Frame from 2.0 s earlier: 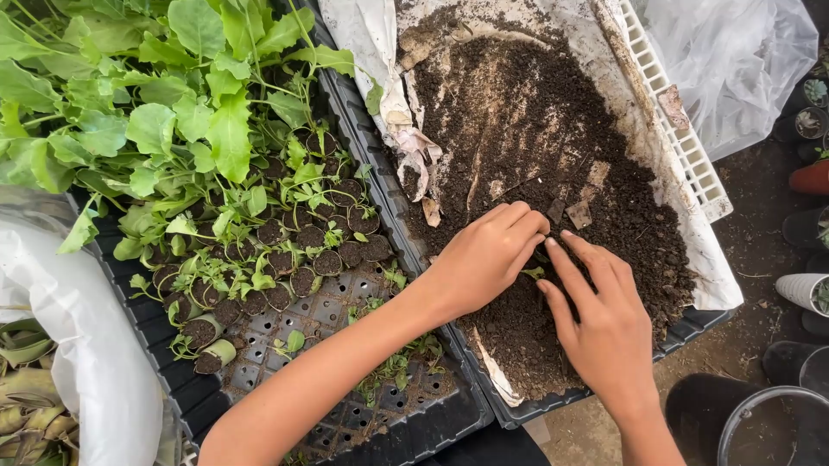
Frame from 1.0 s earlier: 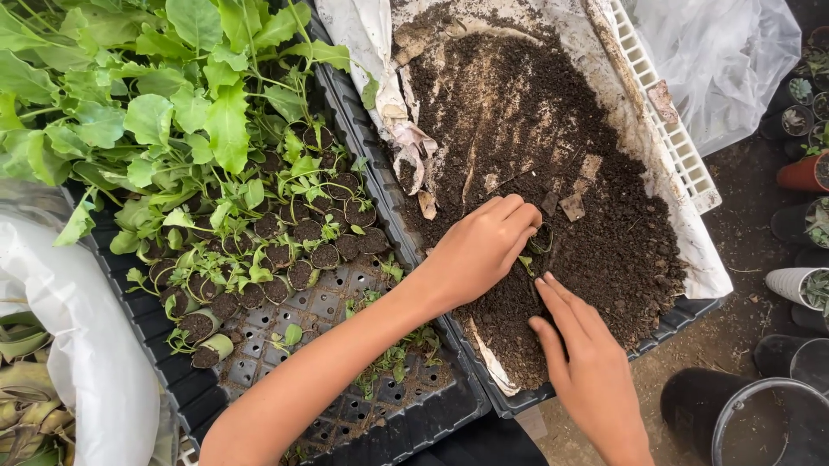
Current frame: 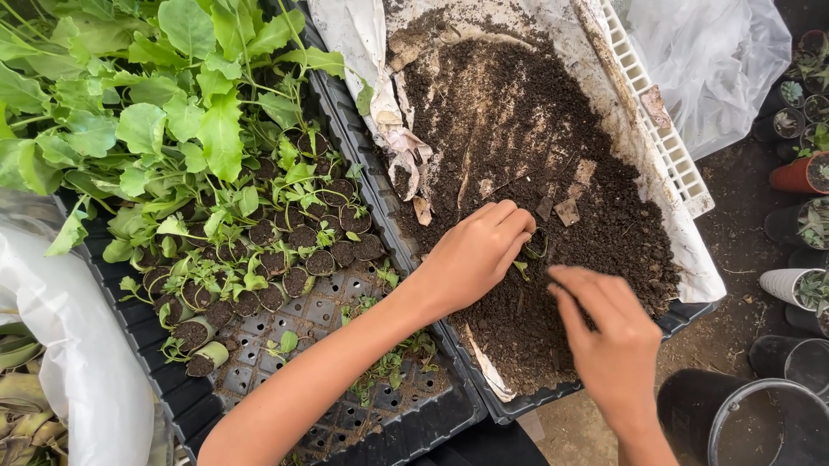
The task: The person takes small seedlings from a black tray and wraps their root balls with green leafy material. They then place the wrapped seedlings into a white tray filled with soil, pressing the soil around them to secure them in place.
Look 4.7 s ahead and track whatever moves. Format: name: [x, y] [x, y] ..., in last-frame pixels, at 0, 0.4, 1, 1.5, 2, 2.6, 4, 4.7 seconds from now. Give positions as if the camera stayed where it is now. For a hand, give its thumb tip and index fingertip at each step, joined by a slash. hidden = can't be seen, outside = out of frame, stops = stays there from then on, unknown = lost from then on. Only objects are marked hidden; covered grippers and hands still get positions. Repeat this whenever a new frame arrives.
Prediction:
right hand: [551, 291]/[550, 273] [554, 254]/[543, 223] [535, 269]/[534, 234] [548, 266]/[546, 233] [540, 269]/[541, 236] [521, 342]/[525, 297] [525, 345]/[505, 314] [521, 350]/[511, 329]

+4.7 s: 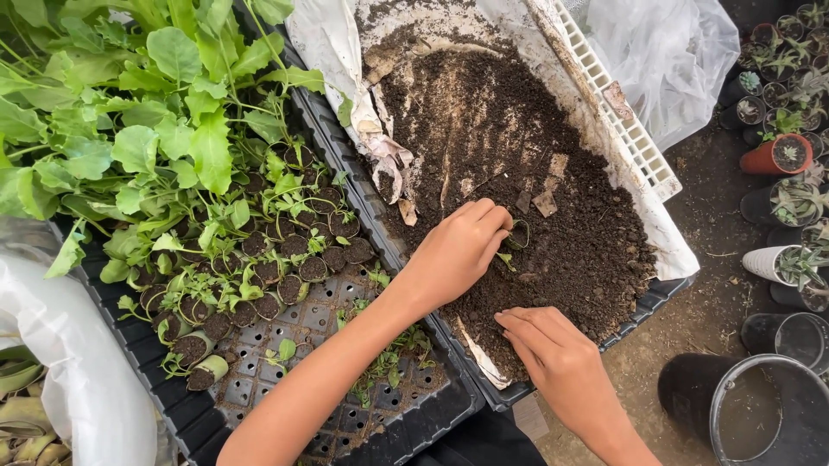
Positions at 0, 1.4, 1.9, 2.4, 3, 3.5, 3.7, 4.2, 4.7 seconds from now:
left hand: [505, 236]/[506, 231] [503, 234]/[505, 230] [502, 235]/[505, 227] [503, 235]/[504, 231] [498, 241]/[512, 217] stops
right hand: [510, 337]/[499, 317] [512, 272]/[522, 223] [510, 266]/[512, 223] [517, 263]/[524, 221] [513, 270]/[520, 223] [521, 262]/[515, 225] [522, 269]/[523, 228] [493, 349]/[471, 310] [508, 337]/[493, 316]

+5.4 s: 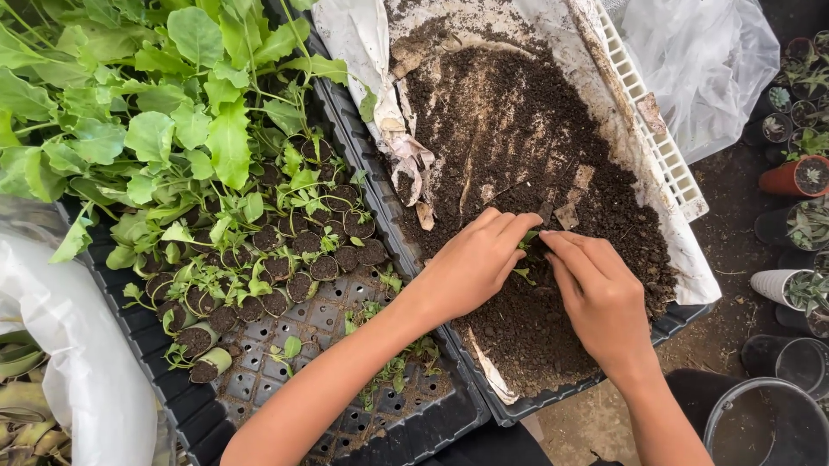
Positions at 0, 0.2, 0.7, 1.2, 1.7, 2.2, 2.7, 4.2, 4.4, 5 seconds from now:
left hand: [518, 252]/[536, 220] [518, 252]/[535, 219] [517, 254]/[535, 220] [514, 255]/[536, 219] [514, 255]/[537, 221] [517, 255]/[536, 223] [520, 256]/[538, 222] [520, 255]/[539, 227] [528, 254]/[541, 228] [529, 237]/[545, 220]
right hand: [553, 254]/[542, 238] [553, 254]/[545, 230] [537, 286]/[537, 239] [530, 288]/[537, 240] [528, 289]/[542, 237] [526, 286]/[540, 241] [558, 276]/[573, 227] [522, 345]/[517, 305] [527, 334]/[501, 305] [509, 301]/[488, 275]

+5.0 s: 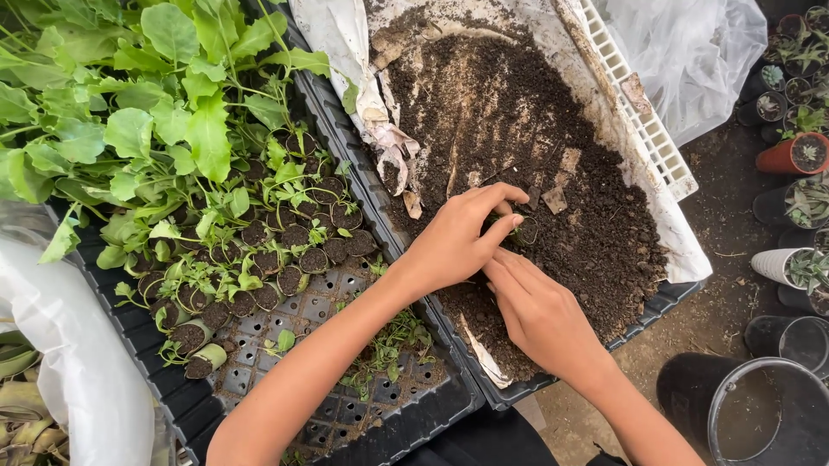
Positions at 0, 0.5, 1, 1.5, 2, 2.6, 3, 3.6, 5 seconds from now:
leaf-wrapped seedling pot: [521, 229] [521, 229] [522, 227] [521, 225] [522, 226] [516, 223] [516, 222] [518, 224] [497, 255]
left hand: [513, 217]/[528, 199] [518, 217]/[527, 205] [517, 221]/[527, 207] [513, 235]/[526, 204] [506, 234]/[524, 200] [507, 234]/[523, 200] [508, 232]/[521, 201] [508, 233]/[522, 204] [465, 254]/[499, 221]
right hand: [497, 283]/[475, 257] [493, 290]/[484, 257] [500, 287]/[490, 258] [520, 279]/[512, 261] [550, 226]/[537, 207] [524, 254]/[525, 213] [525, 255]/[521, 219] [529, 259]/[532, 218] [498, 270]/[503, 244]

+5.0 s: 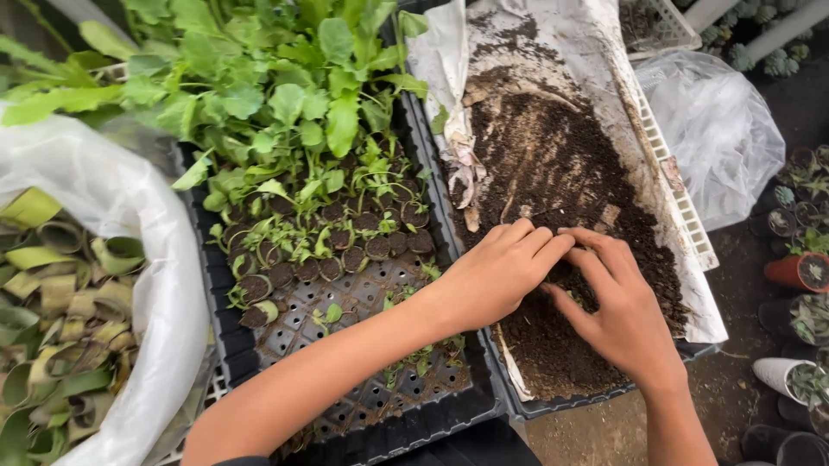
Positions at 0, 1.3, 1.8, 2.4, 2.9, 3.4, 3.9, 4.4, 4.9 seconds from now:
leaf-wrapped seedling pot: [554, 269] [289, 294] [286, 295] [283, 297] stops
left hand: [524, 265]/[562, 240] [255, 281]/[259, 267] [248, 295]/[245, 277] [243, 311]/[247, 316] [251, 319]/[258, 321] [264, 355]/[268, 359] [262, 360]/[268, 326] [250, 360]/[261, 323] [256, 368]/[261, 326]
right hand: [552, 283]/[562, 260] [275, 312]/[274, 274] [271, 312]/[283, 280] [274, 309]/[289, 287] [286, 307]/[286, 286] [278, 311]/[276, 286] [274, 314]/[278, 287] [289, 304]/[286, 287] [280, 307]/[283, 289]

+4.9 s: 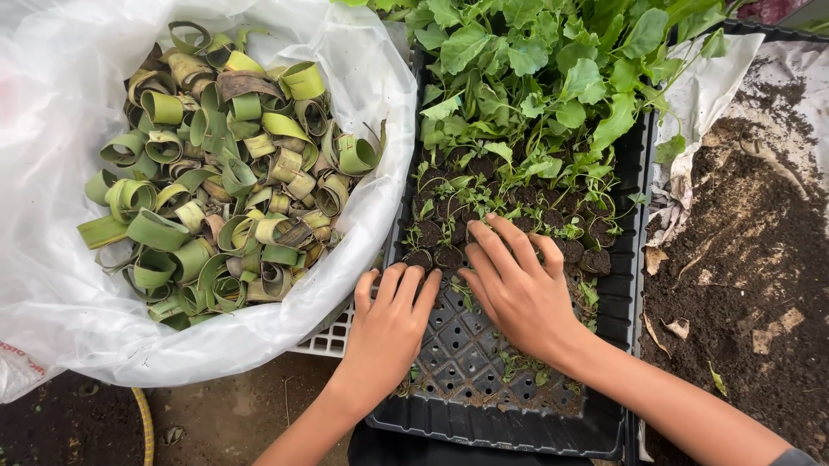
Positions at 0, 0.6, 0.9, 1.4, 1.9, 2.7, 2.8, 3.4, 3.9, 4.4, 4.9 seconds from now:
rolled green leaf ring: hidden hidden hidden [198, 244] [209, 233] [404, 275] [453, 276] [673, 301] [747, 313] [754, 378] [735, 378]
left hand: [407, 308]/[433, 274] [408, 302]/[421, 285] [297, 267]/[302, 243] [198, 267]/[190, 255] [197, 242]/[209, 245] [378, 291]/[399, 291] [440, 296]/[443, 296] [654, 299]/[642, 297] [699, 311]/[710, 316] [720, 371]/[712, 372] [716, 371]/[694, 370]
right hand: [463, 265]/[475, 251] [470, 299]/[443, 290] [335, 252]/[310, 237] [238, 239]/[234, 234] [239, 237]/[233, 224] [437, 293]/[430, 280] [476, 309]/[474, 287] [675, 319]/[671, 315] [746, 352]/[746, 331] [742, 404]/[739, 390] [720, 394]/[721, 385]

